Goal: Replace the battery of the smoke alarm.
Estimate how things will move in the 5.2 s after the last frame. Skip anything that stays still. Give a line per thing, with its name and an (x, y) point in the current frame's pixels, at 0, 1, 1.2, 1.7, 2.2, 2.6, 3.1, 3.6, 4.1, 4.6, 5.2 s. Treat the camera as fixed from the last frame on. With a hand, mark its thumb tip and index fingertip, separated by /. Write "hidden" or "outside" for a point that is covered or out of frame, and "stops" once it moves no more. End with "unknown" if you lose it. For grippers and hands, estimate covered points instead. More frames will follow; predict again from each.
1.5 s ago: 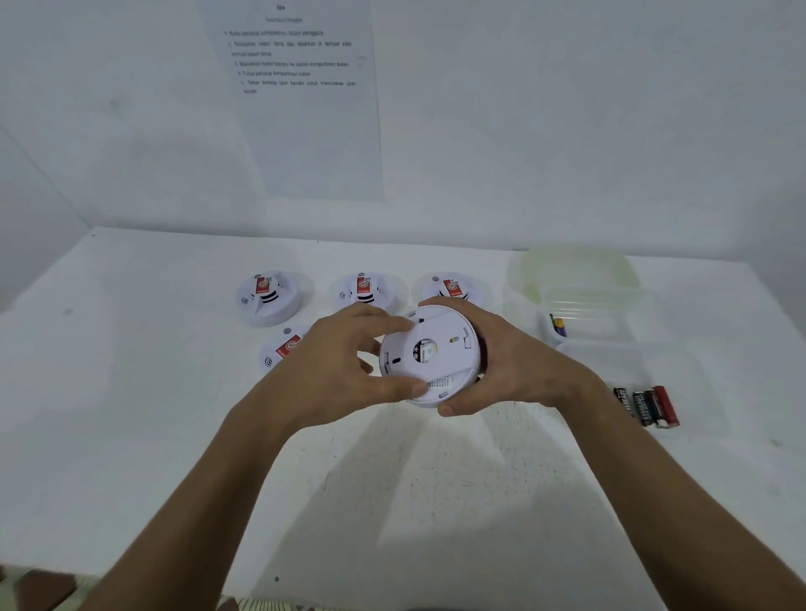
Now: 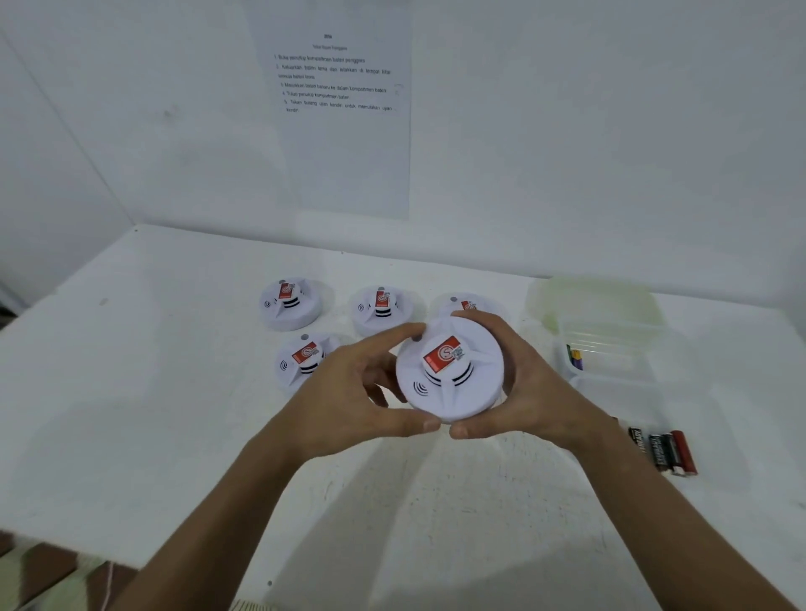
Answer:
white round smoke alarm: (450, 368) (436, 374) (433, 377) (434, 372) (431, 373) (427, 372) (419, 368) stops
left hand: (437, 420)/(430, 324) (421, 423)/(420, 345) (423, 423)/(418, 347) (425, 417)/(420, 336) (412, 415)/(415, 345) (415, 414)/(416, 334) (416, 414)/(415, 332) (416, 412)/(414, 332) (415, 409)/(412, 331) (414, 407)/(413, 336) (412, 410)/(412, 360)
right hand: (449, 434)/(446, 325) (437, 441)/(440, 330) (434, 443)/(439, 335) (433, 436)/(441, 334) (434, 432)/(443, 342) (435, 432)/(436, 343) (427, 423)/(431, 338) (427, 417)/(433, 335) (424, 415)/(433, 335) (422, 413)/(431, 340) (420, 413)/(431, 352)

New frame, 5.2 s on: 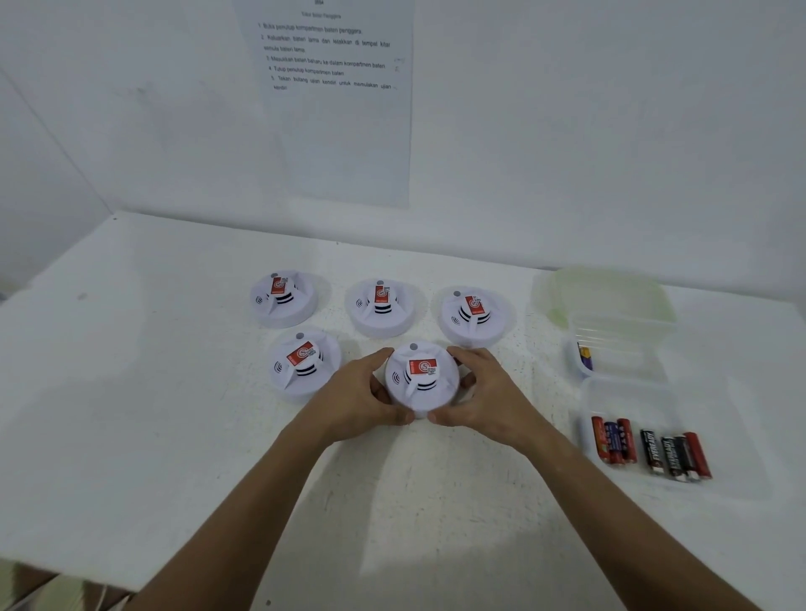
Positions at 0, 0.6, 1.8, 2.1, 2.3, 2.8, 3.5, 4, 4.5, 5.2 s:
white round smoke alarm: (304, 362) (293, 363) (462, 333) (471, 343) (480, 349) (508, 362) (521, 395) (578, 429) (774, 466) outside
white plastic cover plate: hidden hidden (458, 328) (468, 340) (478, 343) (505, 356) (516, 389) (569, 407) (548, 463) (567, 475)
blue and yellow AA battery: hidden hidden hidden hidden hidden hidden hidden hidden (695, 440) (768, 475)
blue and yellow AA battery: hidden hidden hidden hidden hidden hidden hidden hidden (716, 446) (787, 481)
left hand: (417, 416)/(416, 361) (284, 397)/(286, 353) (428, 363)/(437, 298) (436, 380)/(454, 308) (447, 378)/(460, 310) (492, 393)/(480, 324) (503, 436)/(489, 362) (567, 458)/(529, 385) (548, 505)/(504, 454) (786, 504)/(780, 441)
right hand: (425, 418)/(436, 353) (297, 401)/(311, 324) (460, 401)/(458, 294) (467, 411)/(469, 299) (469, 415)/(473, 304) (496, 431)/(500, 317) (505, 455)/(510, 343) (552, 489)/(556, 371) (757, 542)/(713, 401) outside/(779, 419)

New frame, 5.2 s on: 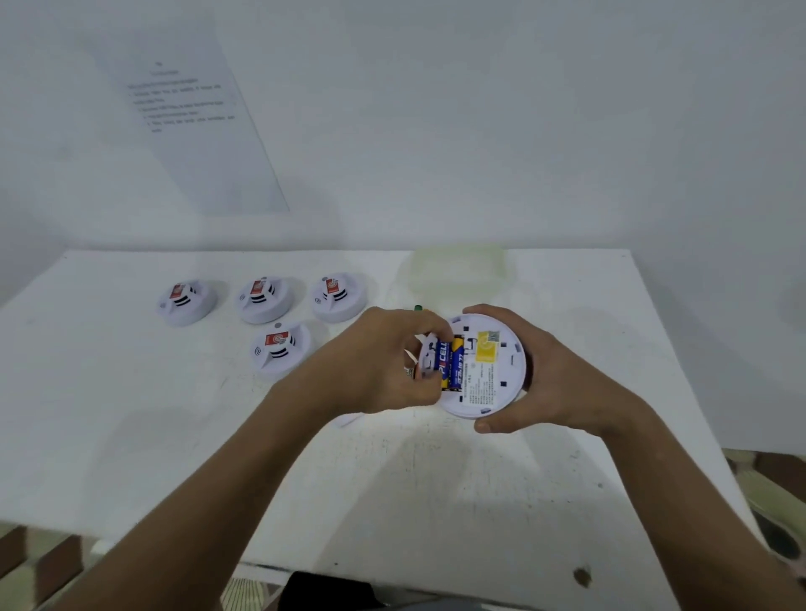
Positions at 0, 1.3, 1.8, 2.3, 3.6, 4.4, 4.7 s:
white round smoke alarm: (476, 364) (481, 325) (510, 309) (509, 312) (485, 320) (513, 328) (524, 332)
blue and yellow AA battery: (443, 360) (452, 318) (430, 297) (429, 319) hidden (428, 307) (428, 307)
blue and yellow AA battery: (456, 363) (465, 322) (497, 304) (496, 308) (466, 312) (448, 307) (443, 316)
left hand: (446, 377)/(455, 336) (458, 331)/(448, 307) (424, 287)/(419, 281) (424, 300)/(422, 301) (474, 334)/(467, 296) (454, 291)/(449, 289) (439, 302)/(436, 301)
right hand: (479, 427)/(458, 320) (479, 376)/(470, 293) (505, 357)/(505, 280) (504, 360)/(501, 283) (484, 367)/(472, 290) (511, 377)/(505, 299) (522, 383)/(515, 303)

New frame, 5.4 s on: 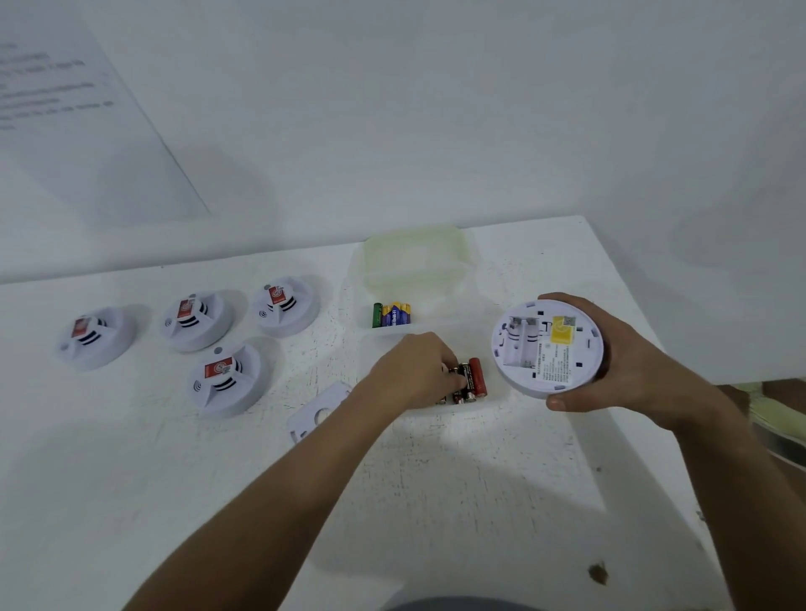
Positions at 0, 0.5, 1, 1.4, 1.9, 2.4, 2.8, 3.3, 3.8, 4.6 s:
white round smoke alarm: (547, 348) (521, 345) (505, 342) (508, 336) (552, 336) (544, 345) (531, 340) (470, 363) (456, 346) (417, 357)
black Eveready AA battery: (457, 384) (444, 319) (460, 339) (473, 329) (517, 329) (511, 338) (497, 334) (437, 368) (422, 347) (384, 365)
red AA battery: (477, 378) (477, 378) (477, 378) (477, 378) (477, 378) (473, 369) (439, 295) (448, 344) (435, 345) (394, 362)
left hand: (464, 378)/(454, 375) (446, 303)/(458, 291) (489, 339)/(479, 339) (483, 359)/(467, 294) (482, 338)/(460, 345) (486, 387)/(474, 362) (445, 298)/(458, 270) (470, 327)/(448, 309) (450, 404)/(441, 307) (407, 412)/(403, 327)
right hand: (554, 414)/(530, 313) (528, 409)/(505, 307) (501, 403)/(486, 301) (514, 400)/(488, 300) (557, 398)/(534, 301) (552, 407)/(529, 309) (537, 403)/(514, 304) (479, 423)/(452, 318) (472, 408)/(437, 307) (436, 415)/(394, 324)

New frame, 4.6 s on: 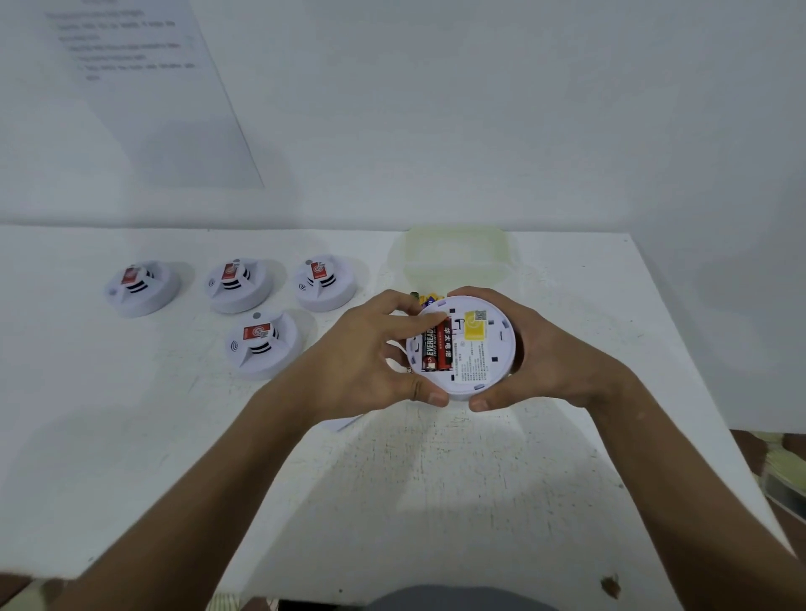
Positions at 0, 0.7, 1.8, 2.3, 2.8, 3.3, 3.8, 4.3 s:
white round smoke alarm: (461, 345) (481, 344) (243, 362) (107, 360) (94, 346) (80, 339) (95, 330) (68, 341)
white plastic cover plate: (343, 422) (343, 422) outside outside outside outside hidden hidden
black Eveready AA battery: (429, 348) (449, 342) (207, 391) hidden hidden hidden hidden hidden
red AA battery: (445, 344) (462, 342) (180, 390) hidden hidden hidden hidden hidden
left hand: (447, 396)/(449, 315) (384, 385)/(363, 310) (152, 415)/(154, 352) (31, 405)/(85, 327) (50, 384)/(89, 312) (37, 365)/(70, 290) (39, 397)/(58, 291) (17, 393)/(61, 300)
right hand: (473, 404)/(440, 310) (493, 406)/(462, 308) (254, 434)/(221, 327) (110, 425)/(93, 323) (97, 404)/(99, 309) (74, 399)/(92, 294) (66, 388)/(110, 282) (66, 402)/(101, 297)

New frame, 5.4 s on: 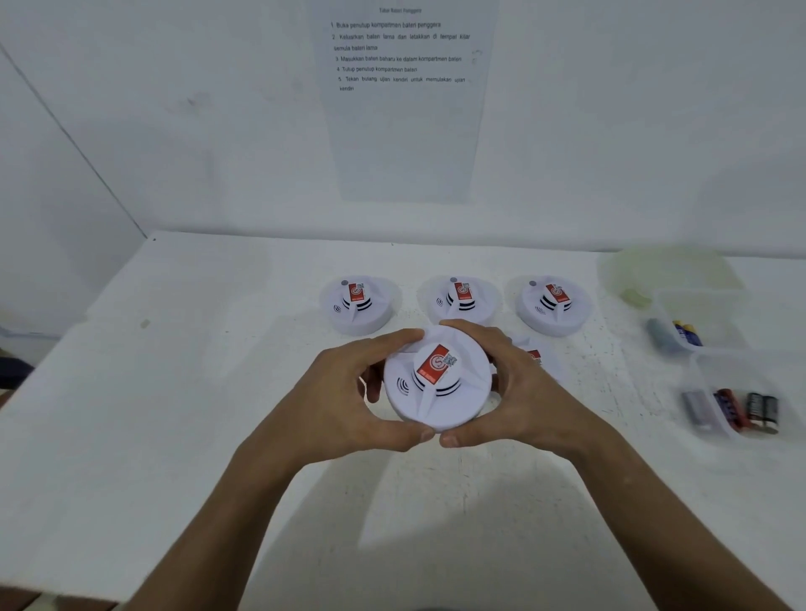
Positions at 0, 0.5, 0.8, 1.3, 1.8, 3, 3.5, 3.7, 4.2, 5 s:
white round smoke alarm: (437, 377) (423, 379) (424, 374) (420, 370) (420, 361) (416, 359) (409, 361) stops
left hand: (427, 428)/(428, 335) (417, 429)/(413, 339) (419, 422)/(409, 332) (414, 413)/(406, 327) (414, 406)/(405, 321) (412, 399)/(406, 321) (409, 396)/(407, 335) (405, 398)/(402, 345) (366, 361)/(365, 304) (355, 339)/(352, 303)
right hand: (439, 439)/(436, 325) (425, 436)/(426, 339) (424, 429)/(429, 335) (419, 423)/(426, 334) (418, 415)/(427, 322) (413, 410)/(426, 323) (407, 407)/(421, 342) (404, 407)/(420, 347) (404, 378)/(428, 311) (365, 340)/(367, 271)

